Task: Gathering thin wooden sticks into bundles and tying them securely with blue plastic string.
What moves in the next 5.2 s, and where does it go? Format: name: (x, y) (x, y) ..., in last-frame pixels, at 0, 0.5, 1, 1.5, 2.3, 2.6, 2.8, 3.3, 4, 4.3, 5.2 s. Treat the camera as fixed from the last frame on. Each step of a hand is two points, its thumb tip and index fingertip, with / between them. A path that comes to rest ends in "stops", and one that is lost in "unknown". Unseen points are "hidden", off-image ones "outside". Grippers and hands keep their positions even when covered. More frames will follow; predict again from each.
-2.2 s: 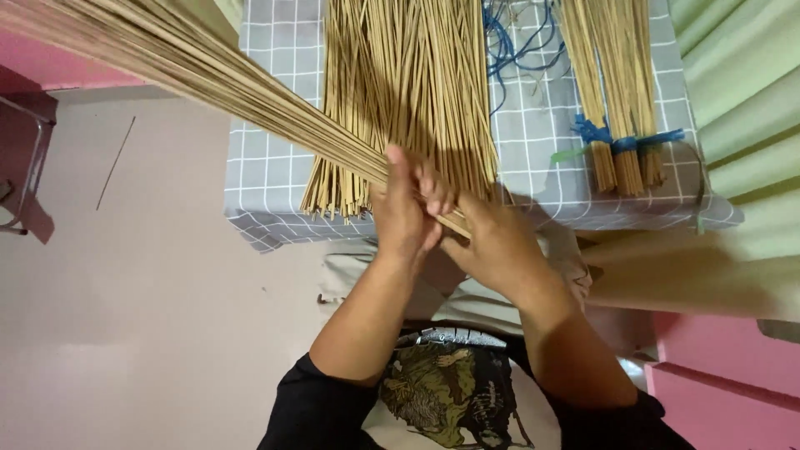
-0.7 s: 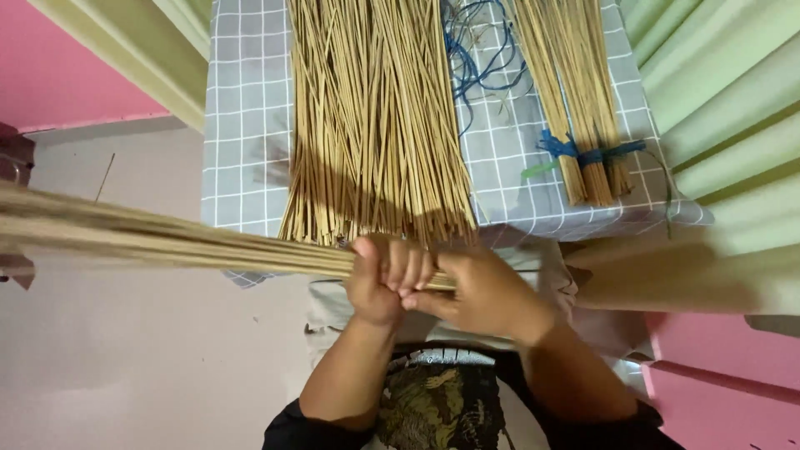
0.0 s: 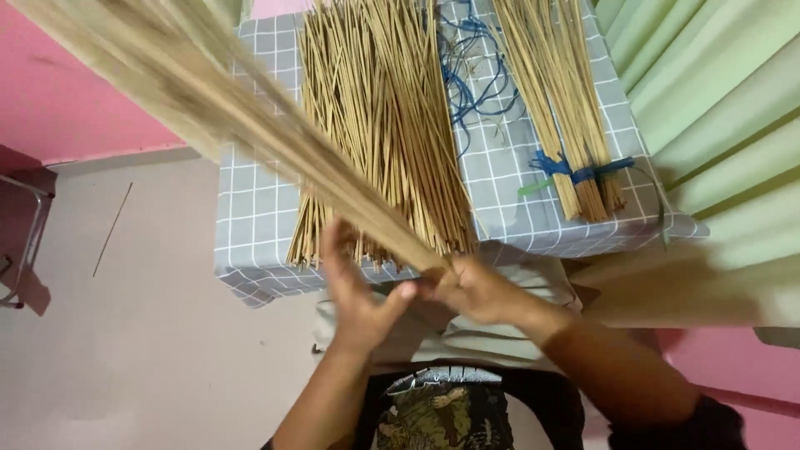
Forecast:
bundle of thin wooden sticks: (256, 131) (237, 202) (221, 236) (210, 214) (240, 222) (241, 218) (234, 207) (282, 230) (215, 214) (238, 229) (258, 243)
blue plastic string: hidden hidden (466, 111) (517, 23) (408, 180) (400, 174) (342, 177) (454, 251) (389, 215) (397, 224) (406, 248)
left hand: (423, 284)/(361, 216) (401, 267)/(393, 264) (335, 226)/(339, 211) (320, 169)/(304, 186) (439, 287)/(351, 232) (331, 183)/(346, 205) (282, 144)/(304, 206) (435, 235)/(411, 258) (372, 175)/(361, 209) (375, 189)/(363, 219) (391, 209)/(376, 243)
right hand: (429, 294)/(435, 305) (409, 311)/(449, 325) (469, 113)/(469, 114) outside (475, 147)/(467, 140) (512, 157)/(501, 163) (510, 209)/(505, 217) (617, 141)/(598, 149) (414, 316)/(396, 321) (424, 271)/(428, 294) (414, 265)/(425, 268)

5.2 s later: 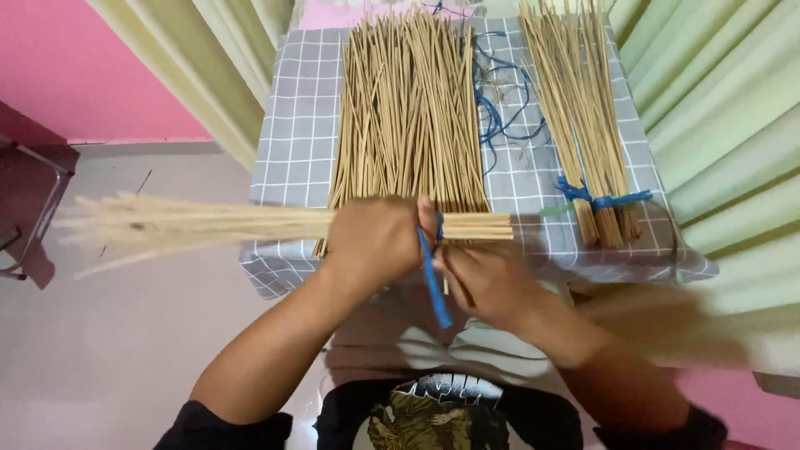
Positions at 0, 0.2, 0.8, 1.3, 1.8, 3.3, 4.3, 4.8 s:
bundle of thin wooden sticks: (294, 224) (264, 220) (422, 137) (460, 143) (432, 153) (442, 170) stops
blue plastic string: (434, 244) (449, 266) (516, 256) (505, 247) (458, 237) (473, 243) (461, 262) (460, 256)
left hand: (425, 203)/(404, 236) (434, 238)/(413, 258) (526, 256)/(509, 248) (480, 251)/(484, 239) (449, 242)/(455, 236) (463, 244)/(469, 236) (452, 265)/(452, 271) (442, 259)/(453, 253)
right hand: (440, 261)/(448, 266) (454, 263)/(461, 260) (497, 262)/(484, 280) (521, 259)/(485, 236) (498, 263)/(456, 238) (453, 256)/(449, 253) (469, 259)/(464, 261) (471, 249)/(463, 252)

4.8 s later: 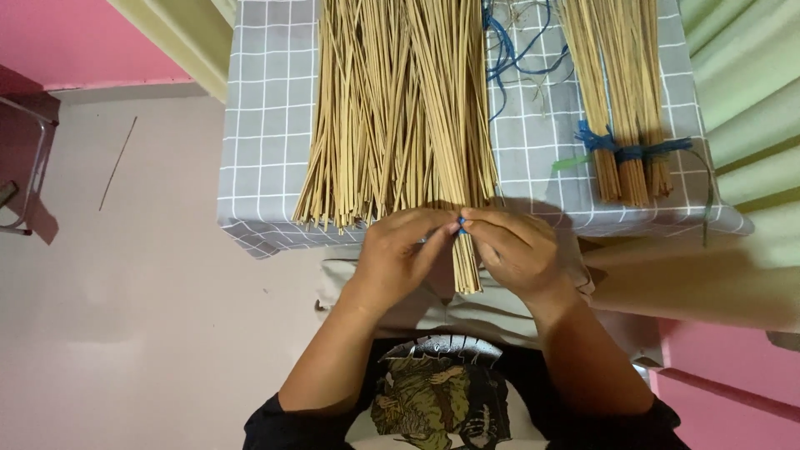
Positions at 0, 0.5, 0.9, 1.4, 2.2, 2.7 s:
bundle of thin wooden sticks: (445, 132) (451, 133) (461, 126) (537, 132) (612, 49) (603, 53)
blue plastic string: (462, 225) (465, 222) (479, 218) (560, 249) (602, 144) (613, 146)
left hand: (442, 229)/(454, 223) (424, 223)/(426, 218) (443, 224)/(443, 221) (449, 253)/(449, 239) (354, 238)/(355, 232) (339, 150)/(321, 145)
right hand: (475, 217)/(466, 221) (516, 213)/(507, 218) (526, 206)/(540, 193) (571, 303)/(573, 229) (604, 173)/(634, 136) (573, 243)/(593, 214)

